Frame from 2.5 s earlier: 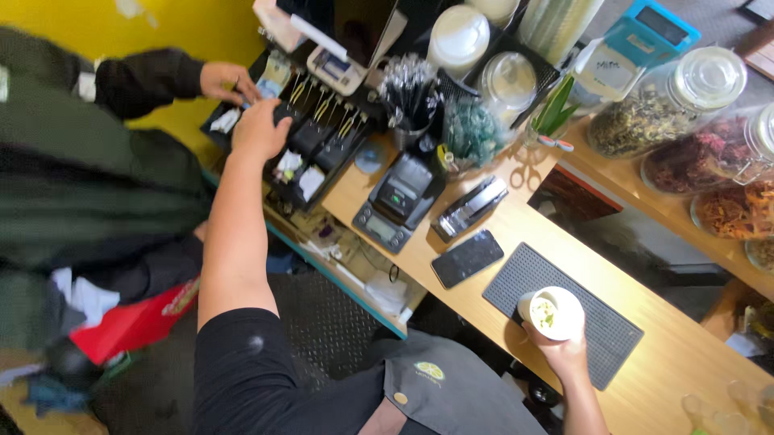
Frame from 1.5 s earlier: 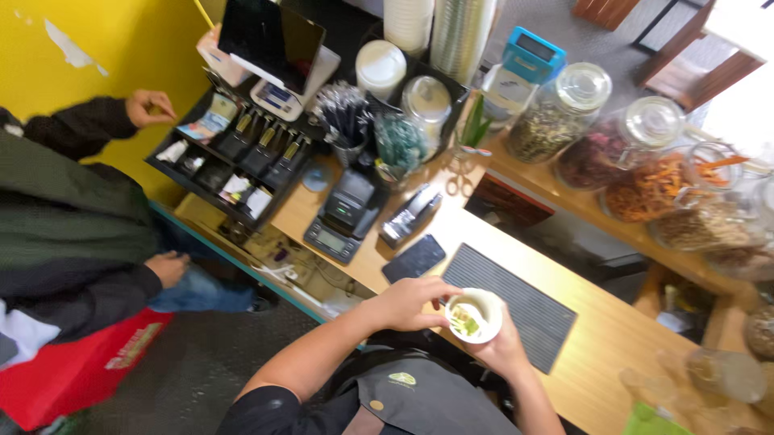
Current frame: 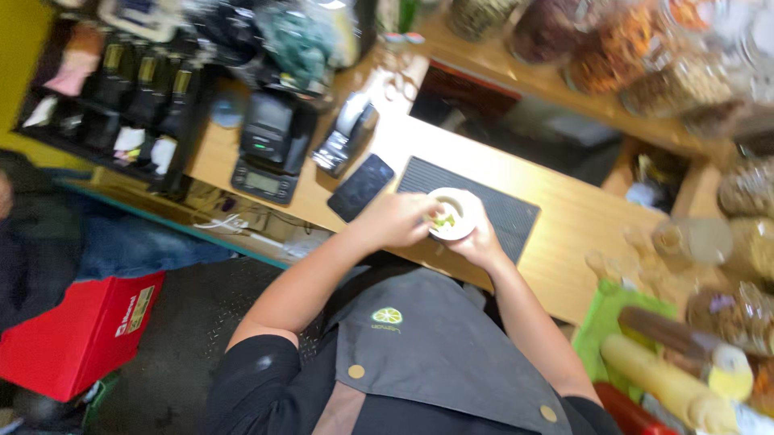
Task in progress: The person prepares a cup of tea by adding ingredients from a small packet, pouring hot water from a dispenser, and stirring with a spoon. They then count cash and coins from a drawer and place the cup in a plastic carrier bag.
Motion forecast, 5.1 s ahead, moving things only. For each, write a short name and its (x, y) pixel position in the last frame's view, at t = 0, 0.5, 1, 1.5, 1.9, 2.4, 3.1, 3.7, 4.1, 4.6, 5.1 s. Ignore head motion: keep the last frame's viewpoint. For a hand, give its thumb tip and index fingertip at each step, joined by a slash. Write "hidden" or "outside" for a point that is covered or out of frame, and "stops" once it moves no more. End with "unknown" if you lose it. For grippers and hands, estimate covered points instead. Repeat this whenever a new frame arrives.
white paper cup: (450, 214) (461, 216) (461, 224) (472, 216) (476, 228) stops
white tea bag: (445, 219) (452, 221) (452, 230) (461, 220) (467, 220) (476, 226) (471, 239) (473, 226) (470, 228) (477, 236) (473, 233)
piece of white string: hidden hidden hidden hidden (462, 249) (473, 252) (459, 260) (482, 227) (497, 205) hidden hidden
left hand: (432, 225)/(439, 213) (441, 212)/(441, 207) (439, 231)/(432, 226) (443, 234)/(431, 240) (463, 258)/(465, 263) (457, 285)/(444, 276) (462, 247)/(469, 239) (472, 231)/(476, 224) (453, 201)/(461, 202) (473, 237)/(485, 225) (477, 237)/(480, 231)
right hand: (435, 234)/(448, 196) (445, 240)/(461, 197) (449, 246)/(461, 204) (460, 239)/(472, 197) (490, 248)/(475, 251) (474, 261)/(468, 262) (460, 290)/(456, 294) (476, 235)/(489, 228) (505, 226)/(506, 223) (491, 240)/(483, 234) (486, 226)/(488, 219)

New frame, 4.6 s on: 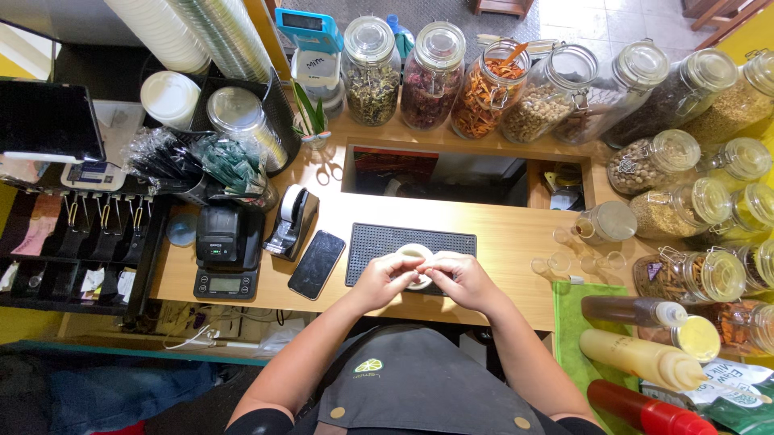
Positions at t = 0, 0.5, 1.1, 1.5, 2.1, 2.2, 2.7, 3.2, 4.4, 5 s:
white tea bag: (417, 273) (415, 272) (411, 272) (412, 275) (410, 274) (409, 274) (407, 272) (405, 269) (405, 270) (387, 271)
piece of white string: hidden hidden hidden hidden hidden hidden hidden (425, 262) (420, 272) (400, 279)
left hand: (415, 275)/(422, 261) (417, 274)/(417, 268) (410, 260)/(410, 257) (407, 256)/(408, 255) (400, 262)/(402, 261) (397, 264)/(400, 263) (418, 272)/(424, 269) (421, 280)/(418, 274) (401, 234)/(406, 234) (426, 290)/(424, 286)
right hand: (429, 273)/(421, 270) (425, 262)/(425, 255) (423, 280)/(415, 274) (435, 273)/(432, 275) (425, 270)/(424, 272) (421, 266)/(420, 260) (417, 278)/(418, 276) (438, 243)/(432, 246) (457, 253)/(452, 260) (423, 308)/(415, 238)

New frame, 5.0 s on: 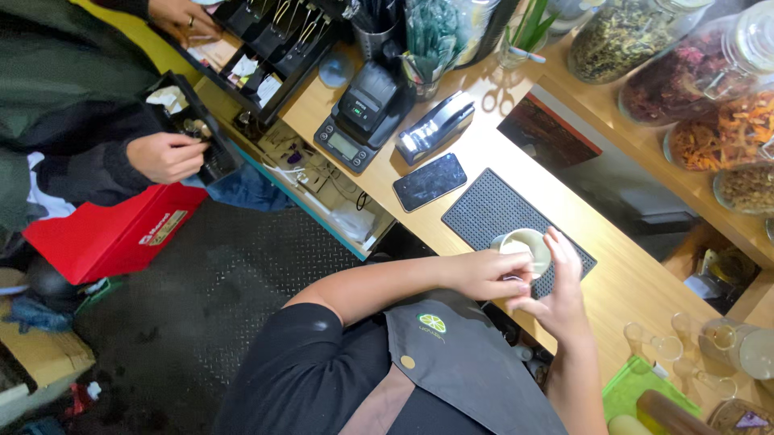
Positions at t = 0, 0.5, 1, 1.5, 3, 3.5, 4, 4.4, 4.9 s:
white paper cup: (522, 254) (527, 242) (505, 238) stops
white tea bag: (518, 253) (500, 231) (500, 231) (500, 231) (500, 231) (510, 241) (511, 242) (517, 244) (483, 243)
scissors with blue-grey handles: (526, 54) (526, 54) hidden hidden (528, 199) (538, 290) (542, 282) (520, 266) (566, 295)
piece of white string: (515, 266) (499, 261) (499, 261) hidden hidden hidden hidden (517, 251) (445, 211)
left hand: (522, 290)/(520, 284) (449, 286)/(448, 283) (373, 251)/(360, 253) (359, 228)/(358, 228) (366, 239)/(377, 238) (500, 263)/(482, 239) (500, 245)/(492, 241) (509, 262)/(494, 265) (438, 216)/(431, 217)
right hand: (505, 301)/(549, 238) (516, 258)/(538, 218) (517, 267)/(546, 201) (439, 297)/(436, 283) (544, 256)/(518, 250) (540, 315)/(552, 299) (539, 314)/(552, 284) (515, 289)/(527, 264) (559, 313)/(569, 300)

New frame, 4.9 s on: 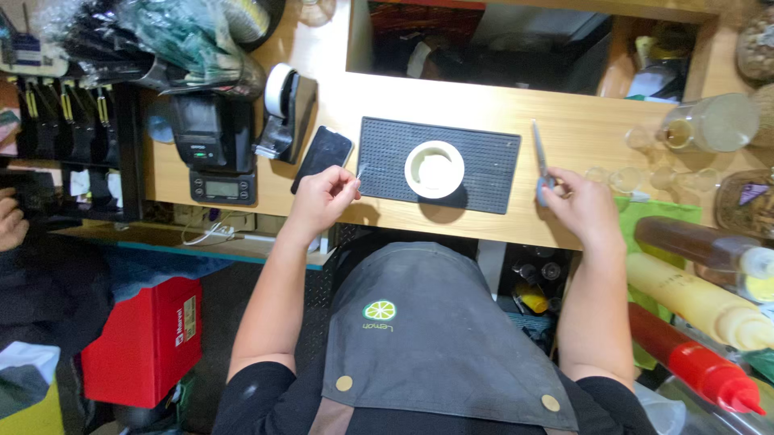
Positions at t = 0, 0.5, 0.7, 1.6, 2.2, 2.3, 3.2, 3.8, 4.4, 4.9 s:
scissors with blue-grey handles: (542, 169) (509, 158) (437, 114) (373, 70) (326, 37) stops
yellow squeeze bottle: (698, 298) (698, 298) (698, 298) (698, 298) (698, 298) (698, 298) (618, 317) (577, 312) (576, 309) (571, 306)
clear plastic jigger: (605, 179) (605, 179) (605, 179) (605, 179) (605, 179) (605, 179) (539, 263) (463, 272) (455, 265) (452, 263)
piece of white string: (360, 173) (385, 192) (415, 235) stops
left hand: (357, 182)/(354, 185) (383, 195)/(380, 163) (361, 221)/(356, 186) (295, 268)/(298, 260) (408, 289)/(418, 279) (448, 273)/(465, 261) (502, 268)/(522, 268) (442, 268)/(453, 266) (441, 260)/(449, 261) (440, 259)/(451, 259)
right hand: (544, 191)/(550, 170) (517, 177)/(519, 162) (471, 136)/(472, 122) (274, 105)/(265, 86) outside outside (572, 300)/(631, 300) (544, 308)/(532, 261) (553, 294)/(527, 258) (543, 299)/(525, 256)

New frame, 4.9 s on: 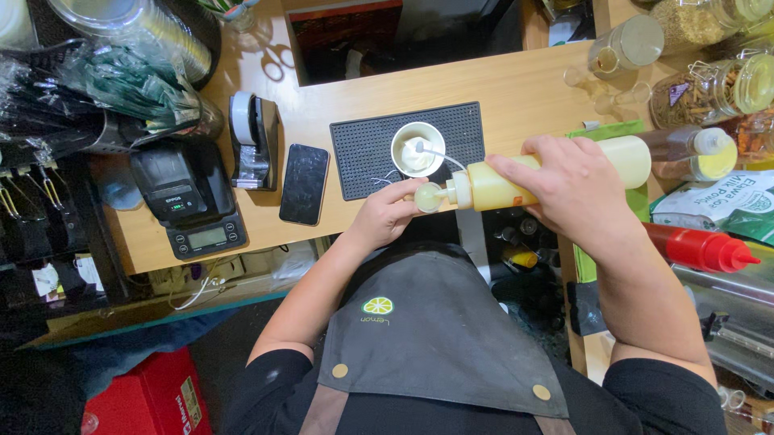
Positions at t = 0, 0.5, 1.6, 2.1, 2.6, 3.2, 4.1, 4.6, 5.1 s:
yellow squeeze bottle: (544, 174) (510, 189) (504, 200) (513, 203) (539, 194) (626, 194) (667, 212) stops
clear plastic jigger: (429, 197) (421, 194) (432, 195) (430, 202) (384, 199) (477, 168) (553, 128) stops
left hand: (421, 210)/(430, 204) (417, 207)/(428, 199) (414, 219)/(428, 210) (418, 222)/(431, 214) (371, 199)/(379, 184) (467, 201)/(484, 173) (503, 266)/(511, 266) (480, 270)/(508, 284) (508, 322)/(523, 306)
right hand: (524, 199)/(491, 161) (511, 215)/(487, 161) (507, 231)/(489, 176) (511, 232)/(489, 178) (514, 208)/(557, 173) (583, 191)/(627, 195) (625, 362)/(640, 355) (473, 312)/(507, 277) (545, 355)/(575, 333)

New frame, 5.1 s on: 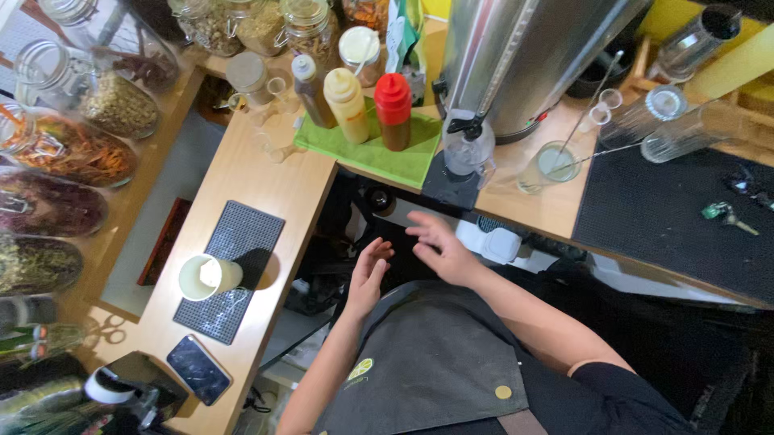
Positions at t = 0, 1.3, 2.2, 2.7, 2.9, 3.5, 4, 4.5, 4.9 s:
black dispenser tap lever: (464, 126) (487, 111) (486, 107) (496, 107) (502, 108) (519, 107) (519, 98) (502, 104) hidden
left hand: (385, 260)/(384, 239) (472, 136)/(488, 123) (471, 137)/(488, 125) (469, 139)/(495, 125) (473, 137)/(498, 125) (481, 132)/(496, 124) (477, 130)/(495, 121) (484, 134)/(497, 120) (498, 134)/(487, 129)
right hand: (418, 249)/(415, 216) (500, 176)/(514, 148) (499, 178)/(516, 151) (503, 178)/(519, 150) (503, 178)/(520, 148) (499, 176)/(513, 160) (494, 178)/(501, 173) (499, 168)/(505, 165) (499, 162)/(505, 160)

